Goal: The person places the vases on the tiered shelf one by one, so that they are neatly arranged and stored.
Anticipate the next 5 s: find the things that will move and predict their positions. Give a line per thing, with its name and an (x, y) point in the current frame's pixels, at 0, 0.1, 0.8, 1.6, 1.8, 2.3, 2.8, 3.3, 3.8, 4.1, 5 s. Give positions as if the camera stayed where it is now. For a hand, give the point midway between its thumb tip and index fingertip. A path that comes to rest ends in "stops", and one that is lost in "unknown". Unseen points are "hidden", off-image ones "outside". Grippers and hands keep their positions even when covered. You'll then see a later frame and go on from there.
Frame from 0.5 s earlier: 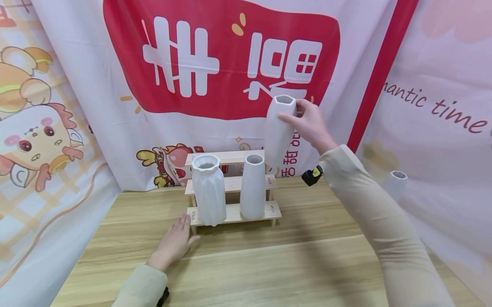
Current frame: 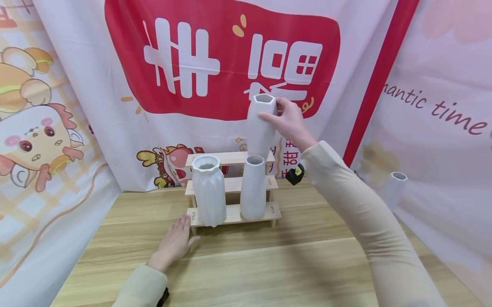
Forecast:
white vase with pentagonal mouth: (261, 130) (258, 130) (240, 134) (221, 143) (218, 145) (214, 147) stops
right hand: (259, 108) (256, 109) (238, 112) (217, 123) (215, 126) (210, 130) stops

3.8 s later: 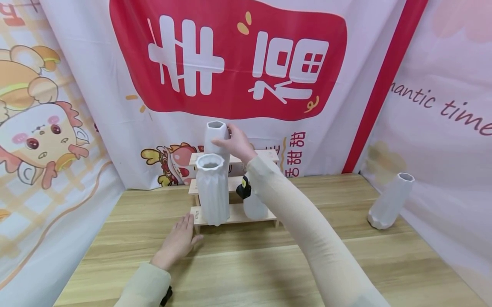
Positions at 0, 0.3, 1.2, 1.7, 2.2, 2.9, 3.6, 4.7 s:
right hand: (213, 133) (214, 132) (216, 132) (226, 128) (240, 123) (275, 124) (294, 131) (329, 141)

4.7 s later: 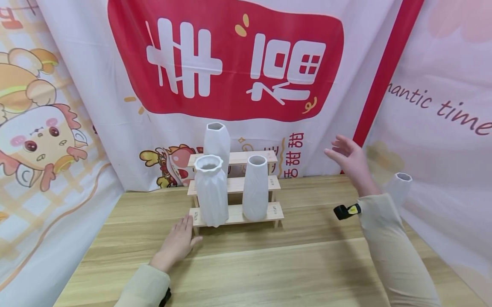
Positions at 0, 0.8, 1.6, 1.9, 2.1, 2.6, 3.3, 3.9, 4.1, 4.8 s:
white tapered vase with narrow mouth: (397, 190) (397, 190) (397, 190) (397, 190) (397, 190) (397, 190) (388, 203) (388, 202) (388, 203) (380, 198)
right hand: (326, 141) (347, 154) (373, 164) (385, 165) (392, 165) (402, 168) (401, 179) (392, 182) (392, 182) (385, 175)

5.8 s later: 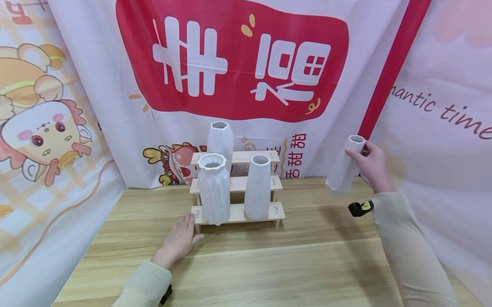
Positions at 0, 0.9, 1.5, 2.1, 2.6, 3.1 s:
white tapered vase with narrow mouth: (345, 165) (313, 151) (293, 151) (282, 152) (272, 152) hidden
right hand: (346, 145) (311, 130) (291, 131) (278, 131) (265, 133) unknown

